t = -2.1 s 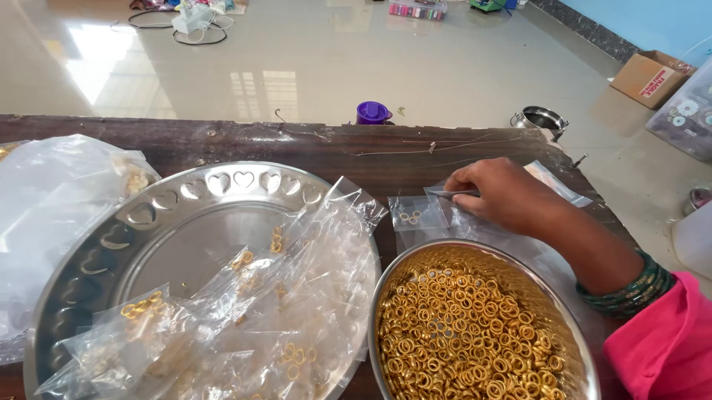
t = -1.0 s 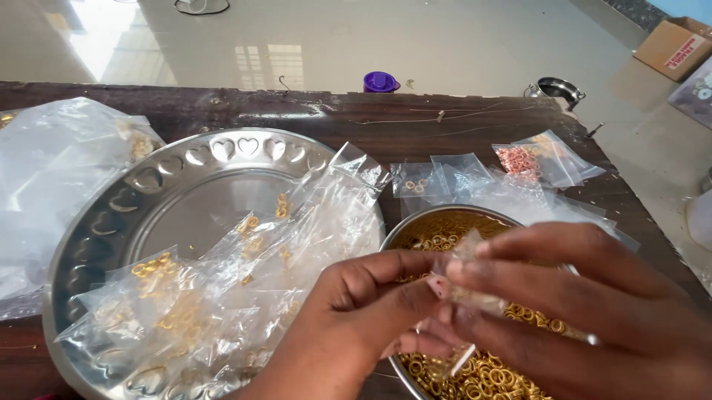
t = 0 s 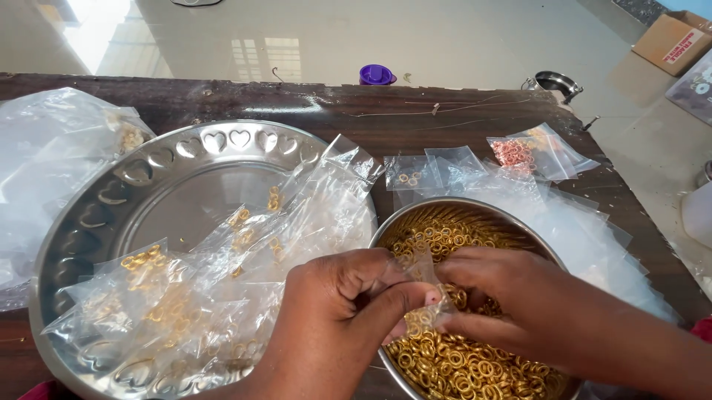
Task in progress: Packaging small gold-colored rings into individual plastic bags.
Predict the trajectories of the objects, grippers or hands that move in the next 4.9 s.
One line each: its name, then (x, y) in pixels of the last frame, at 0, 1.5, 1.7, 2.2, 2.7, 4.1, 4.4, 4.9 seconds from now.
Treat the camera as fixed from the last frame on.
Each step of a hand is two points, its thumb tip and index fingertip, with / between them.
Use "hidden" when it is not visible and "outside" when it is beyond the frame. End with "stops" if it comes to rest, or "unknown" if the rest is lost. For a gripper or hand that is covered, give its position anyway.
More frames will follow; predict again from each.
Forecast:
small clear plastic bag: (423, 291) (443, 293) (440, 295) (423, 262) (430, 268) (417, 277) (428, 282) (428, 282)
bunch of small gold rings: hidden (470, 262) (459, 272) hidden hidden (451, 264) (442, 270) (456, 257)
left hand: (422, 296)/(411, 311) (422, 309)/(409, 298) (424, 309)/(408, 297) (412, 274)/(412, 266) (402, 272)/(403, 261) (416, 296)/(410, 271) (420, 302)/(415, 279) (417, 303)/(409, 278)
right hand: (449, 317)/(450, 298) (496, 266)/(472, 240) (487, 273)/(467, 244) (472, 281)/(463, 255) (478, 275)/(461, 255) (467, 280)/(450, 248) (464, 279)/(449, 247) (477, 277)/(455, 244)

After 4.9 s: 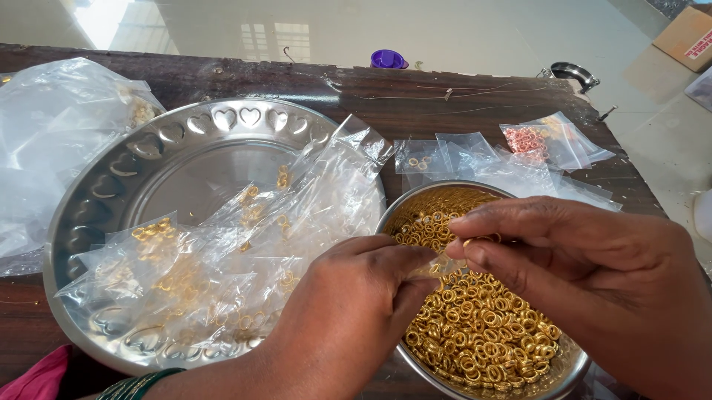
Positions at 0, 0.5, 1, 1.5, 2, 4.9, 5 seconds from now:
small clear plastic bag: (441, 267) (440, 265) (435, 259) (434, 259) (443, 244) hidden hidden
small clear plastic bag: hidden hidden hidden hidden hidden (659, 385) outside
bunch of small gold rings: (472, 241) (458, 243) (488, 234) (467, 242) (445, 255) hidden hidden
left hand: (429, 286)/(421, 262) (426, 286)/(421, 262) (426, 278)/(419, 257) (427, 279)/(421, 255) (420, 264)/(429, 214) unknown
right hand: (492, 262)/(471, 228) (490, 260)/(466, 221) (510, 253)/(481, 216) (499, 259)/(470, 220) (486, 236)/(471, 223) (648, 372)/(647, 343) (690, 358)/(697, 333)

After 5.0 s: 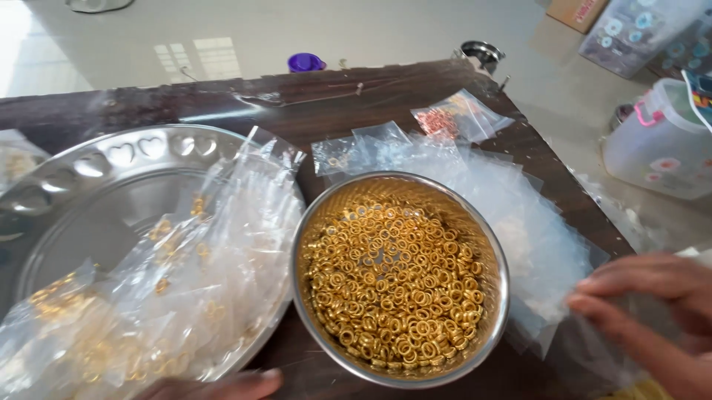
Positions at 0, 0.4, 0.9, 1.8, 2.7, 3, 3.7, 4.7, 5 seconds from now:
small clear plastic bag: (595, 333) (385, 254) (306, 228) (324, 244) (309, 244) (324, 221) (315, 223) (320, 242) (324, 239)
bunch of small gold rings: hidden hidden hidden (356, 243) (368, 249) (380, 235) hidden (376, 220) (368, 218)
left hand: outside/(276, 370) (366, 290)/(379, 249) (283, 222)/(293, 222) (303, 237)/(302, 228) (295, 226)/(306, 228) (293, 228)/(305, 213) (295, 245)/(294, 240) (297, 253)/(298, 244) (295, 252)/(299, 244)
right hand: (576, 313)/(578, 289) (400, 210)/(403, 203) (356, 273)/(350, 250) (341, 263)/(344, 251) (340, 280)/(339, 280) (365, 252)/(363, 250) (380, 219)/(362, 211) (374, 235)/(353, 219) (376, 232)/(357, 213)

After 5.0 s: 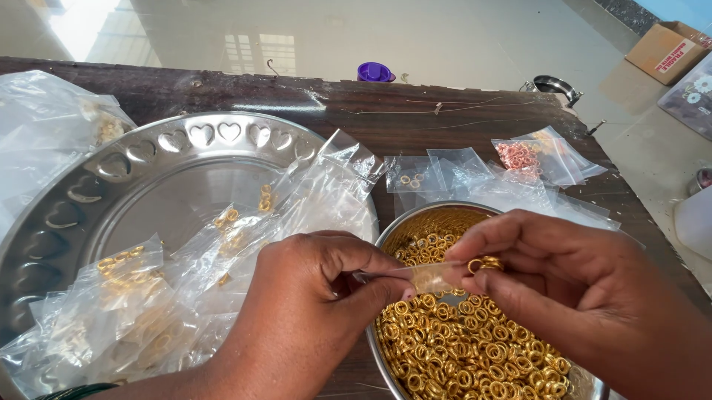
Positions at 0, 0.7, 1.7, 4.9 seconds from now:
small clear plastic bag: (429, 279) (434, 279) (427, 281) (193, 193)
bunch of small gold rings: (485, 264) (467, 273) (425, 285) (187, 201)
right hand: (494, 284)/(470, 256) (493, 269)/(474, 241) (478, 281)/(470, 234) (467, 190)/(455, 162)

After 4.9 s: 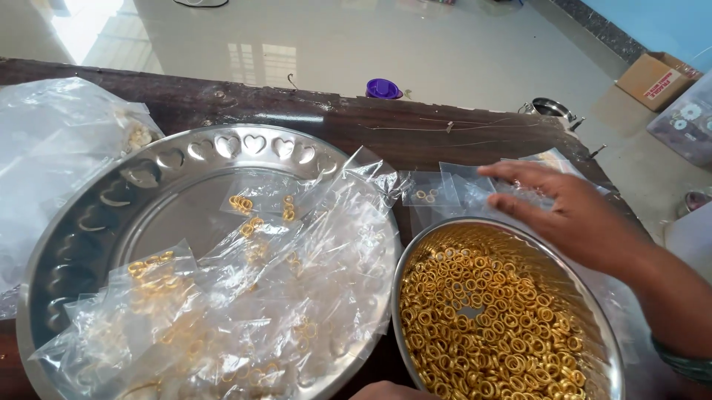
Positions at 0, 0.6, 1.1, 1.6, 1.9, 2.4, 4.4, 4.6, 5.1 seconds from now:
small clear plastic bag: (465, 187) (466, 196) (476, 201) (469, 313) (481, 313) (458, 317) hidden (494, 249) (530, 253)
right hand: (491, 208)/(477, 180) (452, 202)/(435, 186) (483, 199)/(476, 190) (508, 288)/(460, 286) (541, 281)/(503, 263) (499, 333)/(462, 287) (691, 313)/(661, 271) (585, 257)/(571, 217) (562, 253)/(526, 211)

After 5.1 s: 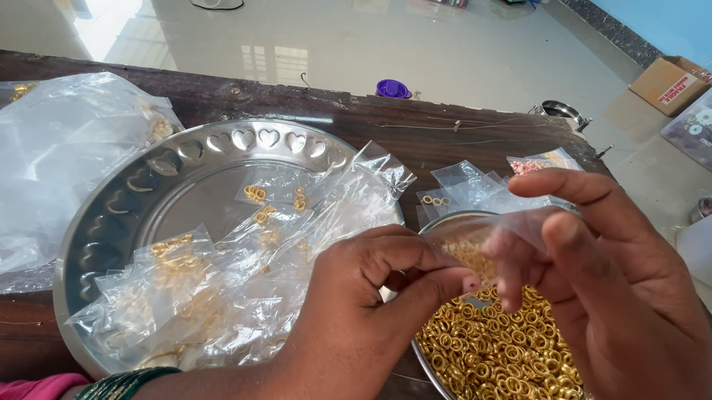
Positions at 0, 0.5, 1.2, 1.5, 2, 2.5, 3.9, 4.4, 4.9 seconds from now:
small clear plastic bag: (523, 226) (456, 233) (472, 272) (477, 252) (468, 256) (487, 270) (486, 283) (472, 249) (466, 252)
left hand: (461, 284)/(459, 281) (460, 266)/(463, 245) (453, 288)/(440, 289) (453, 270)/(444, 264) (451, 274)/(464, 259) (457, 286)/(456, 275) (464, 305)/(463, 293) (439, 270)/(447, 256) (447, 272)/(452, 259)
right hand: (552, 226)/(521, 190) (503, 256)/(505, 185) (507, 264)/(494, 206) (476, 297)/(468, 272) (468, 287)/(460, 260) (473, 288)/(464, 257) (461, 295)/(452, 263) (459, 281)/(460, 269) (484, 295)/(469, 278)

